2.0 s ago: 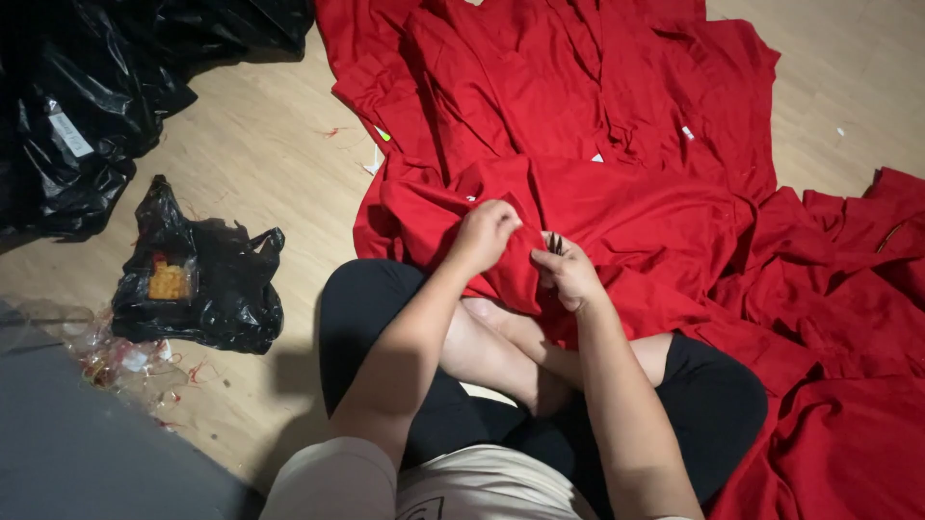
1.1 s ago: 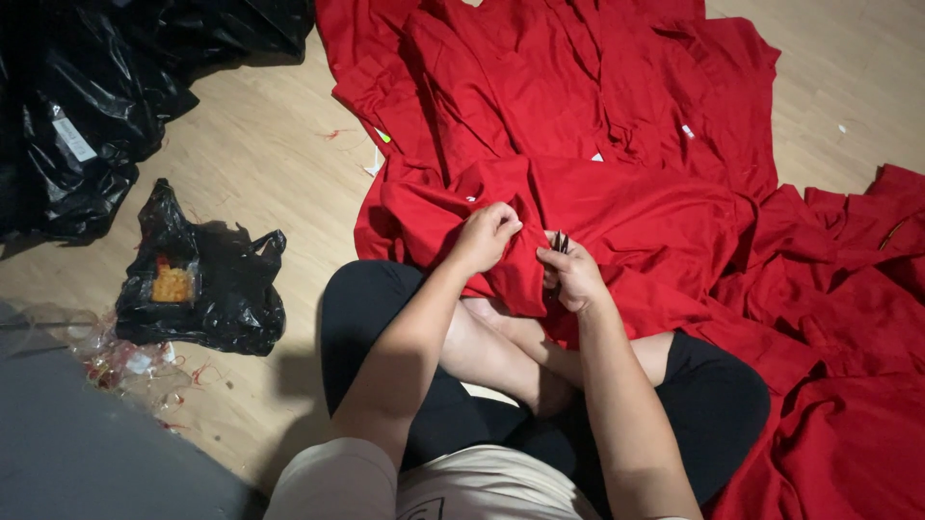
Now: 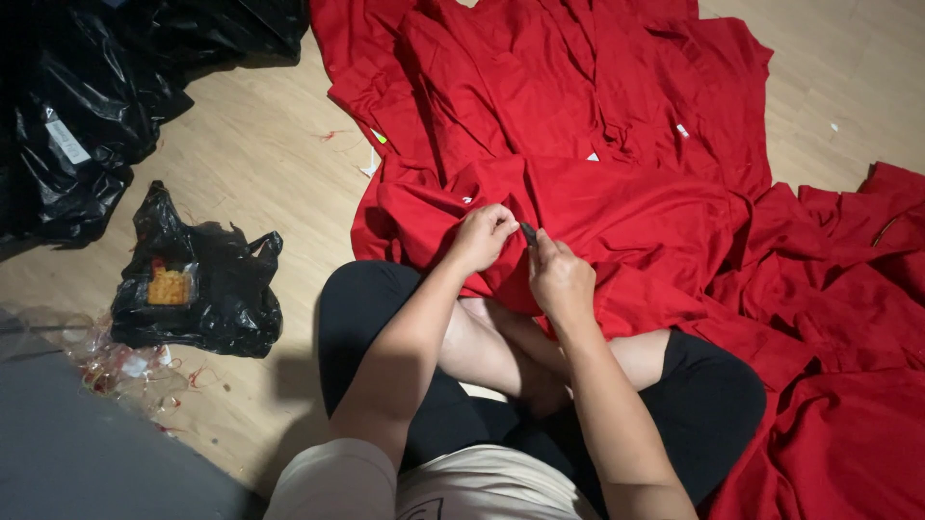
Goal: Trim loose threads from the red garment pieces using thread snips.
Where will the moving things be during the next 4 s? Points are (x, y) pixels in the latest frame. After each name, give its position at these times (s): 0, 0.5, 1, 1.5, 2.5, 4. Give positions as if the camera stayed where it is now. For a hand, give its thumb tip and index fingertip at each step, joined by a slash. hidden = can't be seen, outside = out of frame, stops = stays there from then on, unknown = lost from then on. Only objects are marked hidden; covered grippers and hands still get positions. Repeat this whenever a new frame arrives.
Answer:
left hand: (514, 223)/(514, 223) (511, 218)/(509, 217) (485, 200)/(483, 198) (492, 205)/(492, 206) (505, 217)/(506, 217) (472, 229)/(477, 233)
right hand: (534, 252)/(539, 232) (529, 253)/(531, 232) (525, 255)/(533, 233) (529, 259)/(537, 238) (525, 248)/(532, 227) (522, 232)/(533, 222)

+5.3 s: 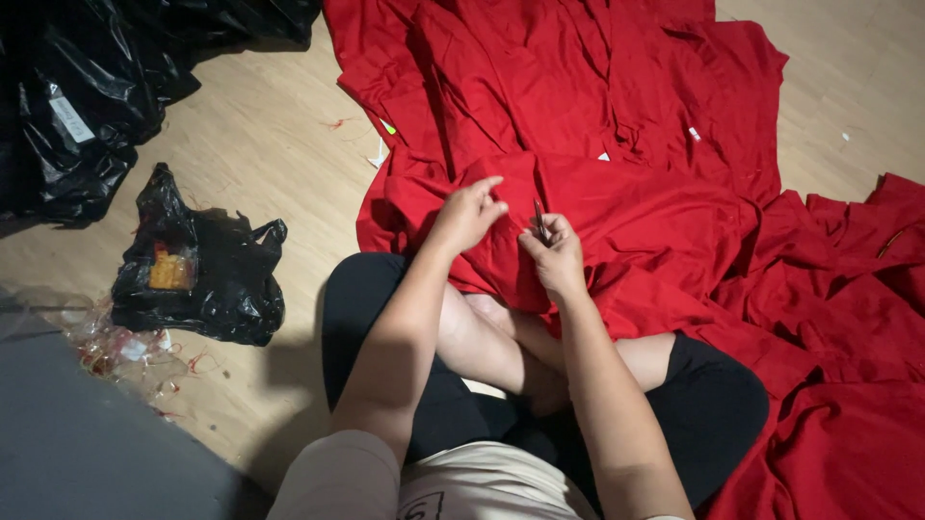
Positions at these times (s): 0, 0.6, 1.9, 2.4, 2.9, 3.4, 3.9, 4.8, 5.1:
black thread snips: (541, 225) (524, 231) (544, 222) (547, 220) (567, 217) (560, 224) (570, 223) stops
left hand: (503, 207)/(502, 180) (505, 223)/(507, 216) (509, 228)/(509, 223) (496, 202)/(501, 189) (485, 206)/(488, 206) (523, 220)/(524, 213) (523, 226)/(525, 218) (529, 218)/(535, 208) (536, 248)/(538, 228)
right hand: (522, 234)/(535, 220) (525, 235)/(527, 233) (522, 219)/(522, 222) (530, 220)/(529, 219) (549, 218)/(549, 222) (540, 227)/(541, 227) (547, 225)/(548, 224) stops

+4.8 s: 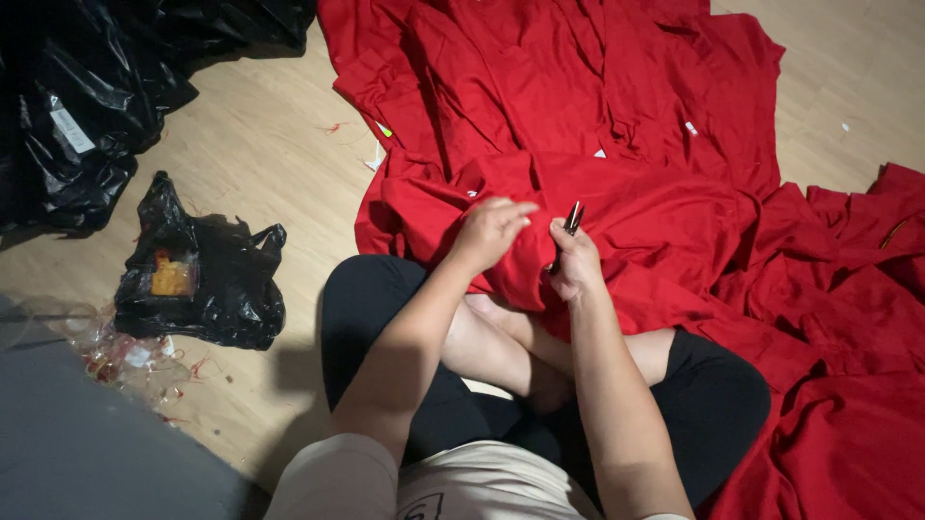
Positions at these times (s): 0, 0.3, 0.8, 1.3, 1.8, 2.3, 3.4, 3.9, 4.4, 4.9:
black thread snips: (574, 220) (572, 225) (571, 227) (569, 233) (543, 239) (544, 241) (539, 241) (572, 234) (507, 250) (568, 240)
left hand: (529, 219)/(534, 209) (537, 248)/(538, 229) (533, 239)/(533, 229) (526, 240)/(524, 232) (524, 238)/(518, 232) (525, 231)/(525, 233) (525, 233)/(525, 235) (534, 231)/(536, 221) (510, 195)/(504, 220) (511, 200)/(511, 217)
right hand: (552, 223)/(554, 225) (549, 225)/(550, 225) (542, 238)/(550, 226) (552, 236)/(562, 224) (540, 252)/(553, 236) (544, 252)/(551, 242) (543, 250)/(545, 241) (551, 240)/(566, 221) (519, 255)/(506, 230) (561, 246)/(562, 229)

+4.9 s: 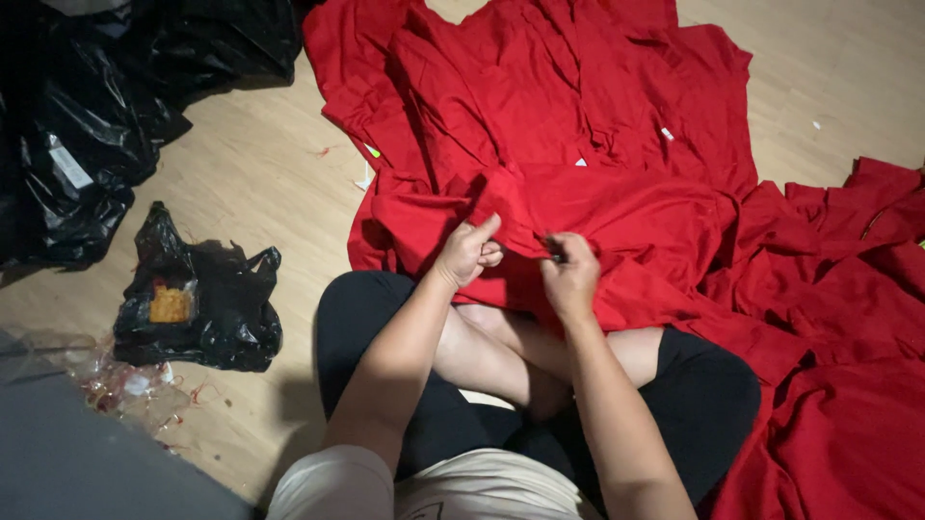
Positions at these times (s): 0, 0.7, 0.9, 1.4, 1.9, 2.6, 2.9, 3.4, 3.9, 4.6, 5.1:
black thread snips: (555, 250) (568, 259) (568, 259) (567, 262) (569, 264) (569, 251) (551, 253) (544, 250) (544, 252) (534, 255) (548, 239)
red garment with white emblems: (567, 228) (569, 241) (569, 242) (570, 242) (571, 245) (585, 212) (583, 196) (570, 197) (585, 201) (605, 209) (630, 210)
left hand: (497, 214)/(498, 230) (484, 240)/(483, 236) (495, 242)/(495, 233) (507, 250)/(508, 251) (472, 210)/(483, 219) (522, 239)/(514, 240) (527, 240)/(510, 246) (532, 252)/(519, 268) (524, 252)/(509, 264) (525, 258)/(515, 270) (510, 239)/(493, 243)
right hand: (549, 255)/(548, 240) (569, 267)/(567, 257) (567, 268)/(567, 257) (567, 270)/(568, 257) (561, 266)/(559, 255) (551, 247)/(552, 240) (535, 245)/(539, 240) (545, 241)/(546, 240) (538, 246)/(538, 240) (534, 262)/(543, 255) (547, 255)/(553, 227)

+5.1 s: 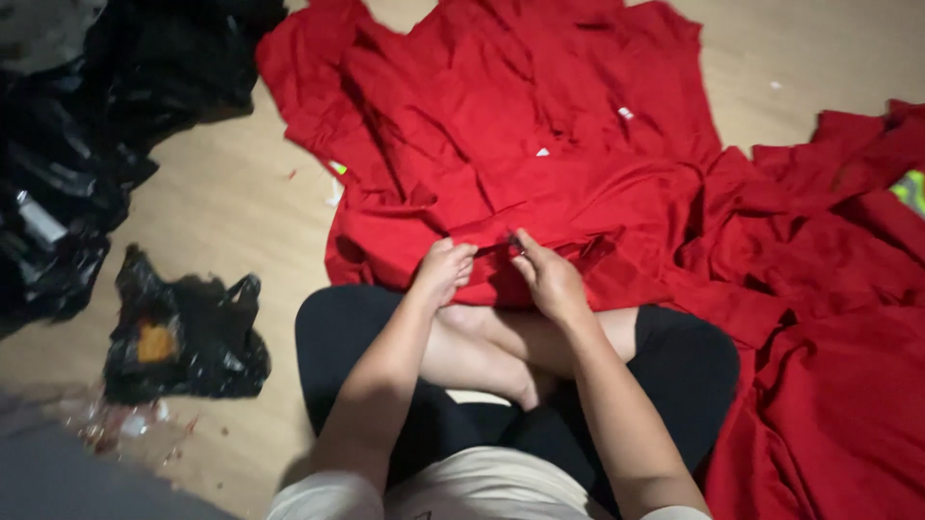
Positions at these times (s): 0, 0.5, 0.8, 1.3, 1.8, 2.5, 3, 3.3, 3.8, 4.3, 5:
black thread snips: (515, 244) (499, 252) (500, 254) (499, 254) (525, 245) (531, 254) (508, 247) (537, 236) (528, 235) (565, 263) (706, 250)
red garment with white emblems: (528, 230) (510, 233) (510, 236) (506, 236) (508, 238) (482, 258) (482, 258) (482, 258) (482, 258) (482, 258) (605, 236)
left hand: (479, 248)/(462, 255) (475, 253)/(462, 256) (475, 254)/(464, 258) (471, 247)/(458, 261) (472, 248)/(459, 262) (400, 213)/(447, 215) (490, 267)/(489, 242) (518, 252)/(520, 242) (395, 211)/(381, 224) (485, 195)/(469, 181) (508, 263)/(518, 229)
right hand: (516, 260)/(519, 231) (505, 267)/(509, 252) (507, 265)/(508, 255) (503, 266)/(507, 252) (527, 252)/(524, 243) (510, 253)/(516, 245) (487, 250)/(487, 257) (519, 241)/(521, 258) (517, 251)/(516, 238) (546, 263)/(554, 263) (685, 242)/(695, 237)

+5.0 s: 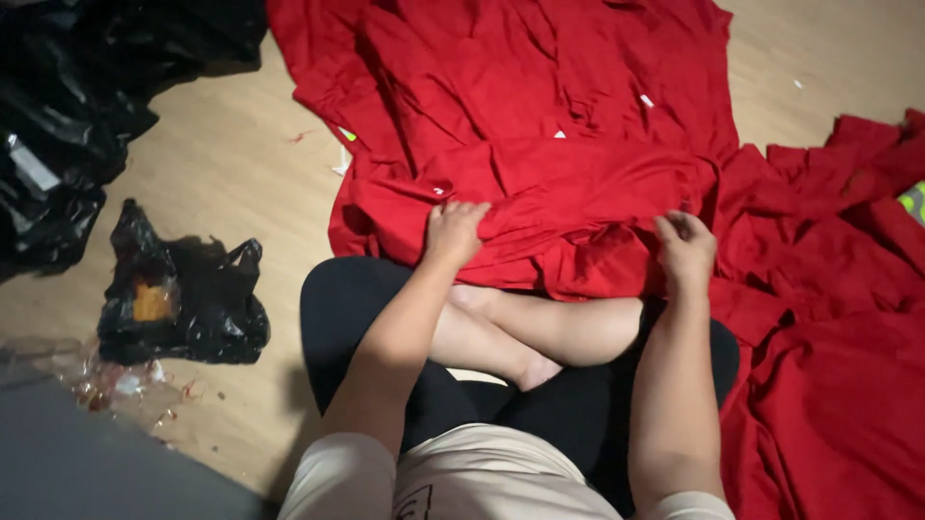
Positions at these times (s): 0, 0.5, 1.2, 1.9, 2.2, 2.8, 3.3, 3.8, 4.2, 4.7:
black thread snips: (679, 225) (647, 220) (644, 224) (638, 225) (490, 334) (692, 204) (736, 221) (668, 210) (528, 280) (575, 266)
red garment with white emblems: (545, 212) (541, 234) (526, 246) (490, 255) (511, 260) (573, 258) (569, 252) (606, 237) (520, 225) (503, 243)
left hand: (478, 241)/(488, 205) (378, 180)/(342, 187) (417, 196)/(405, 190) (439, 229)/(411, 199) (434, 214)/(398, 180) (541, 320)/(542, 265) (534, 340)/(558, 310) (428, 216)/(428, 216) (353, 182)/(354, 178) (508, 254)/(517, 238)
right hand: (659, 217)/(669, 211) (622, 223)/(622, 219) (617, 226)/(625, 231) (605, 231)/(611, 230) (482, 354)/(481, 352) (666, 206)/(672, 193) (695, 219)/(725, 214) (634, 210)/(643, 222) (505, 270)/(513, 278) (552, 256)/(567, 248)

